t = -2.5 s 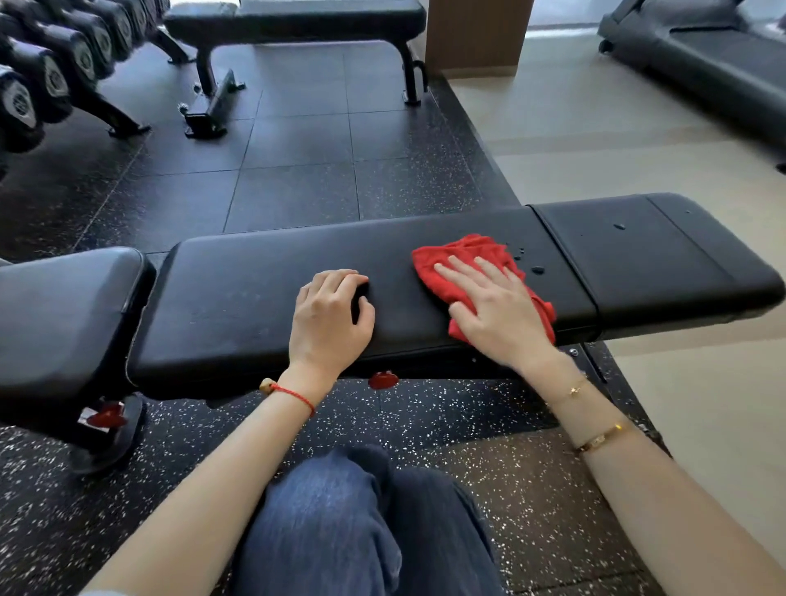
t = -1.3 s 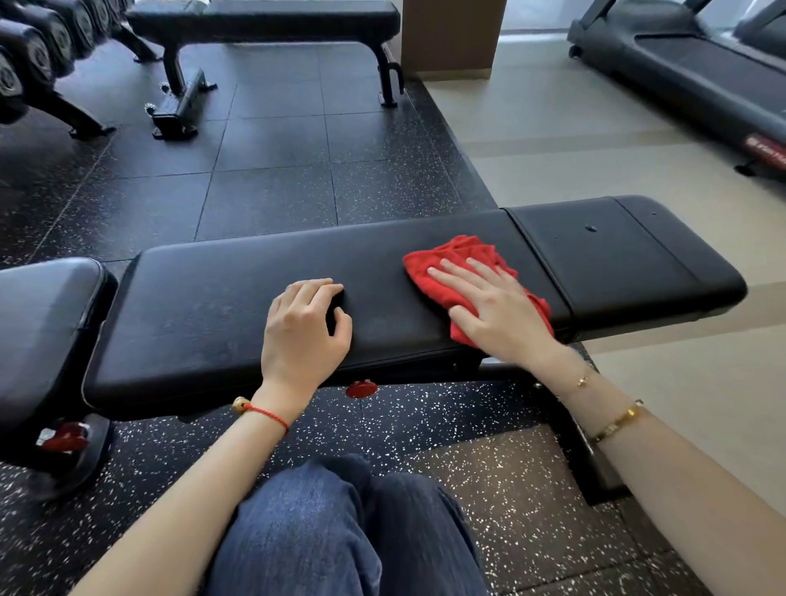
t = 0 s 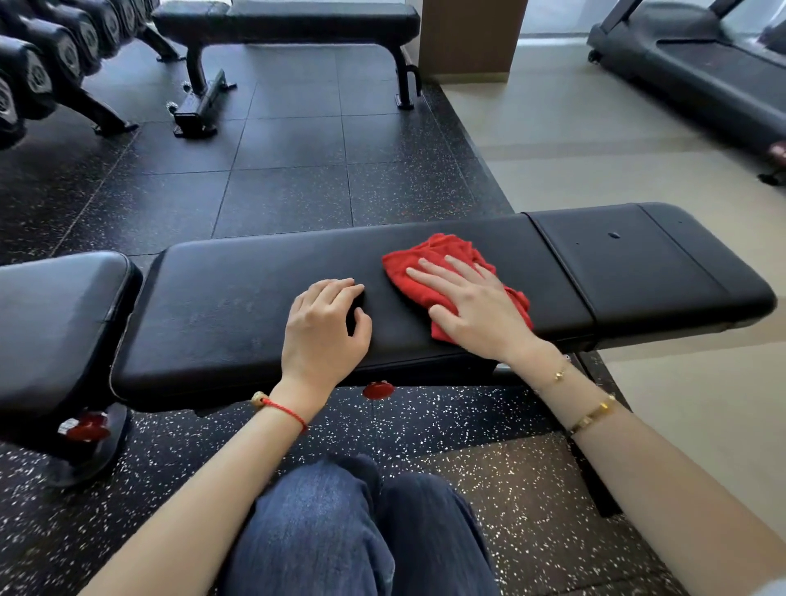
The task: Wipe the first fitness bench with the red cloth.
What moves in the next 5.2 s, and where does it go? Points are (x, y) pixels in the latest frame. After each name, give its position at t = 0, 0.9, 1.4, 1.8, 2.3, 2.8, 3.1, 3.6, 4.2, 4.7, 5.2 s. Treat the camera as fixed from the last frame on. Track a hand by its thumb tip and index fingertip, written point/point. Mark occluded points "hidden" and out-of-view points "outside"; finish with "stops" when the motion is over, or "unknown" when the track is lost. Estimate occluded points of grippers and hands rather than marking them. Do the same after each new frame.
red cloth: (452, 283) (528, 285) (503, 267) (432, 276) (470, 236) (470, 267) (400, 277) (406, 260) (435, 266) (458, 301) (459, 299)
left hand: (353, 313)/(355, 294) (345, 324)/(342, 301) (344, 323)/(342, 300) (344, 323)/(342, 300) (343, 323)/(342, 300) (345, 325)/(342, 302) (342, 326)/(339, 306) (306, 330)/(304, 314) (307, 330)/(306, 317) (333, 324)/(329, 307) (351, 321)/(348, 300)
right hand: (433, 308)/(411, 271) (490, 289)/(484, 257) (477, 275)/(467, 246) (406, 299)/(387, 264) (435, 238)/(431, 214) (444, 279)/(431, 248) (371, 298)/(351, 266) (370, 270)/(359, 243) (399, 275)/(388, 247) (429, 321)/(414, 282) (424, 317)/(409, 280)

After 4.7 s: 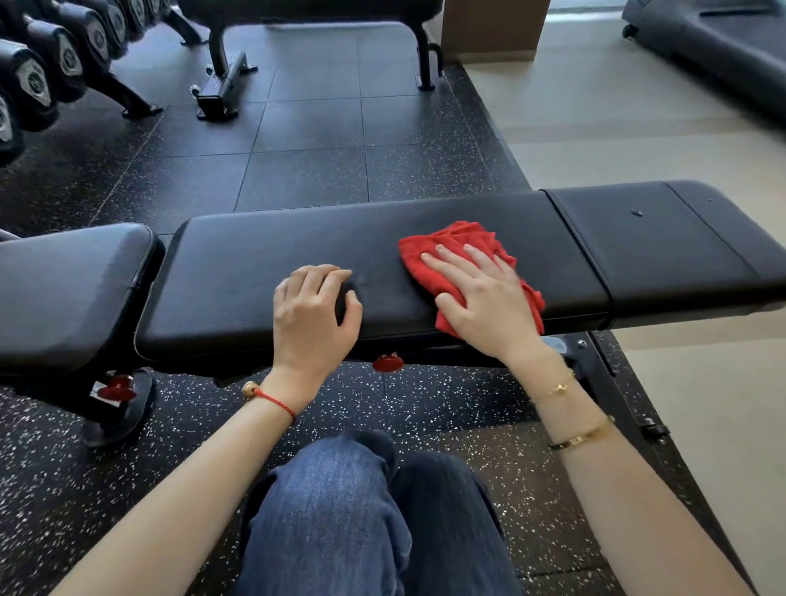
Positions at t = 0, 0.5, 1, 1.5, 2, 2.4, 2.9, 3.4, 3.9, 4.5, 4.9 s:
red cloth: (469, 274) (470, 273) (518, 225) (511, 232) (420, 249) (512, 211) (410, 269) (374, 276) (443, 239) (489, 227) (438, 274)
left hand: (344, 294)/(341, 278) (362, 292)/(359, 272) (364, 292)/(360, 271) (365, 291)/(360, 270) (363, 292)/(358, 270) (361, 294)/(357, 273) (291, 301)/(290, 284) (302, 298)/(294, 284) stops
right hand: (439, 294)/(425, 255) (434, 290)/(421, 253) (483, 224)/(476, 201) (482, 245)/(472, 214) (395, 271)/(374, 239) (477, 208)/(472, 188) (397, 296)/(367, 262) (349, 302)/(323, 270) (406, 249)/(394, 221) (453, 229)/(446, 206) (417, 303)/(396, 262)

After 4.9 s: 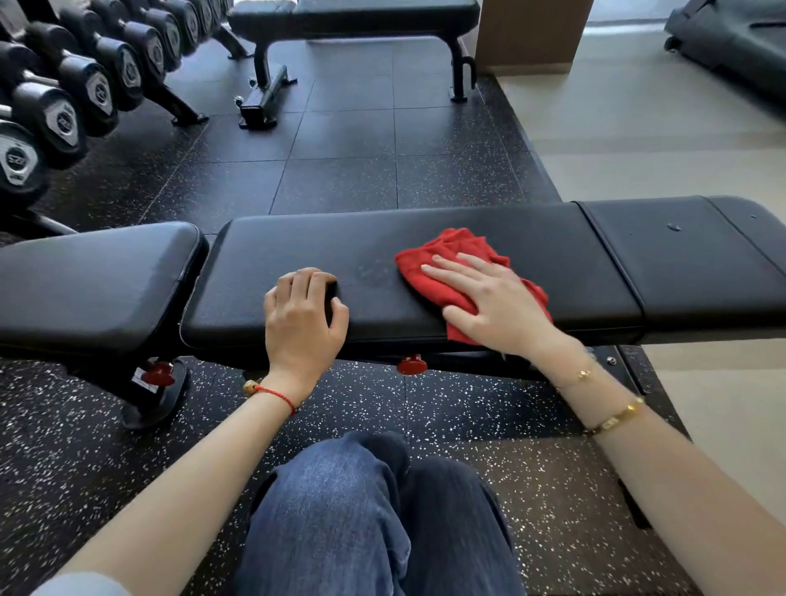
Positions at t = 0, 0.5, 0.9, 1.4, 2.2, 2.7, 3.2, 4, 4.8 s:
red cloth: (467, 280) (425, 251) (474, 283) (540, 279) (530, 285) (537, 280) (696, 278) (709, 265) (714, 244)
left hand: (331, 301)/(326, 286) (331, 301)/(327, 285) (330, 304)/(327, 288) (429, 288)/(429, 261) (462, 299)/(460, 275) (464, 295)/(463, 275) (576, 277)/(567, 256) (593, 281)/(580, 263) (599, 278)/(589, 251)
right hand: (445, 308)/(426, 267) (391, 263)/(381, 233) (433, 312)/(431, 263) (504, 285)/(505, 249) (505, 297)/(504, 261) (516, 298)/(505, 267) (678, 292)/(651, 261) (692, 283)/(663, 252) (690, 252)/(672, 223)

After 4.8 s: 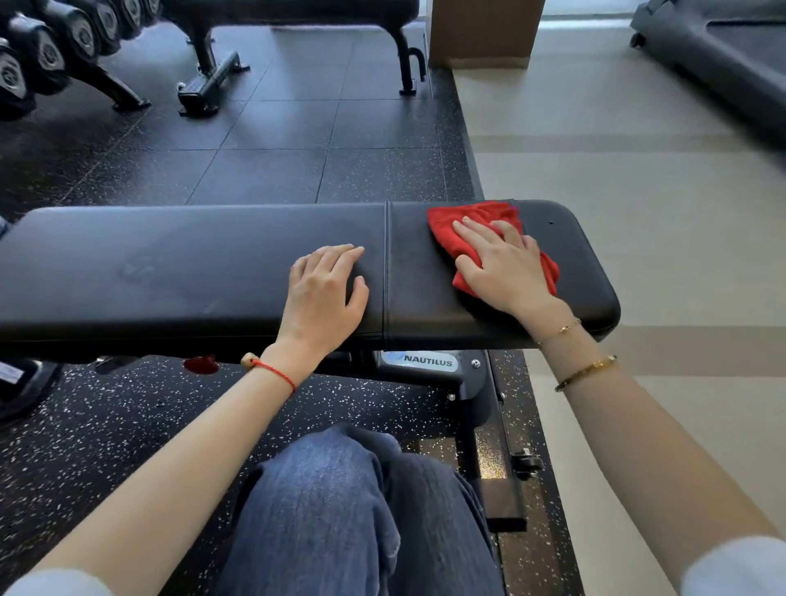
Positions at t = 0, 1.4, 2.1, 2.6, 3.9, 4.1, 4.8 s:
red cloth: (489, 247) (532, 225) (479, 228) (497, 239) (525, 243) (536, 221) (470, 227)
right hand: (461, 254)/(456, 223) (502, 224)/(501, 198) (445, 233)/(440, 205) (469, 246)/(460, 216) (504, 254)/(491, 222) (504, 220)/(501, 197) (439, 227)/(433, 203)

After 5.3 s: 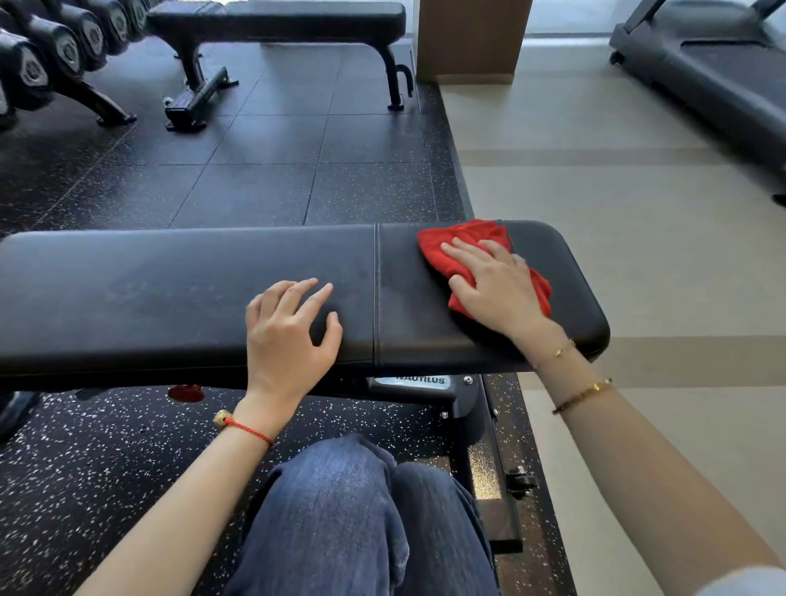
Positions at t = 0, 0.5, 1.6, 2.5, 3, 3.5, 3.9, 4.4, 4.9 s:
red cloth: (483, 267) (451, 306) (388, 277) (515, 302) (462, 266) (523, 267) (410, 263) (540, 284) (460, 263)
right hand: (453, 276)/(443, 244) (432, 333)/(411, 294) (361, 300)/(346, 268) (485, 315)/(475, 276) (429, 277)/(421, 248) (492, 262)/(488, 237) (377, 274)/(368, 246) (508, 282)/(506, 251) (428, 272)/(422, 241)

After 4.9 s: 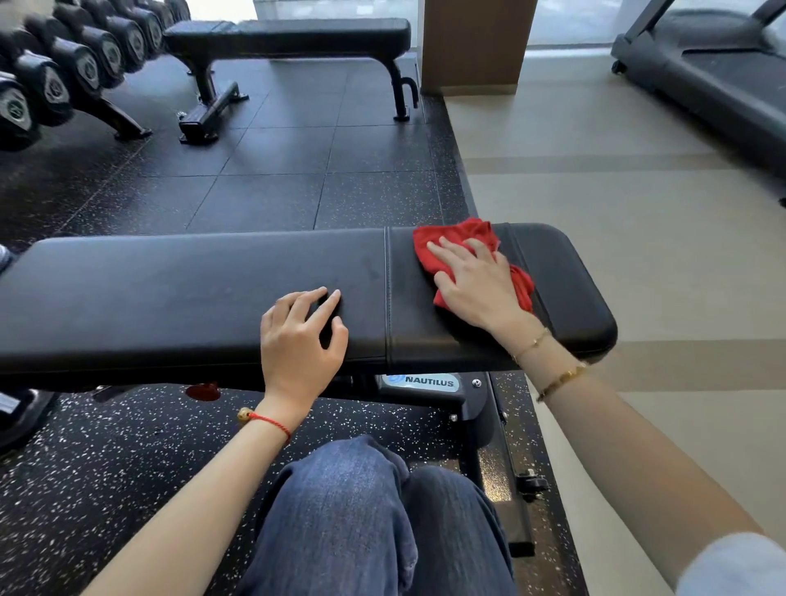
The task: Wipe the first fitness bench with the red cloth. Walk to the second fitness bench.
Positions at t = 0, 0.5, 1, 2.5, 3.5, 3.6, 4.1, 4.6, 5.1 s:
red cloth: (469, 264) (468, 282) (465, 288) hidden outside outside outside outside outside
left hand: (331, 317)/(332, 297) (330, 317)/(333, 296) (352, 299)/(352, 282) unknown
right hand: (438, 273)/(431, 244) (472, 276)/(505, 243) (460, 277)/(490, 262) unknown

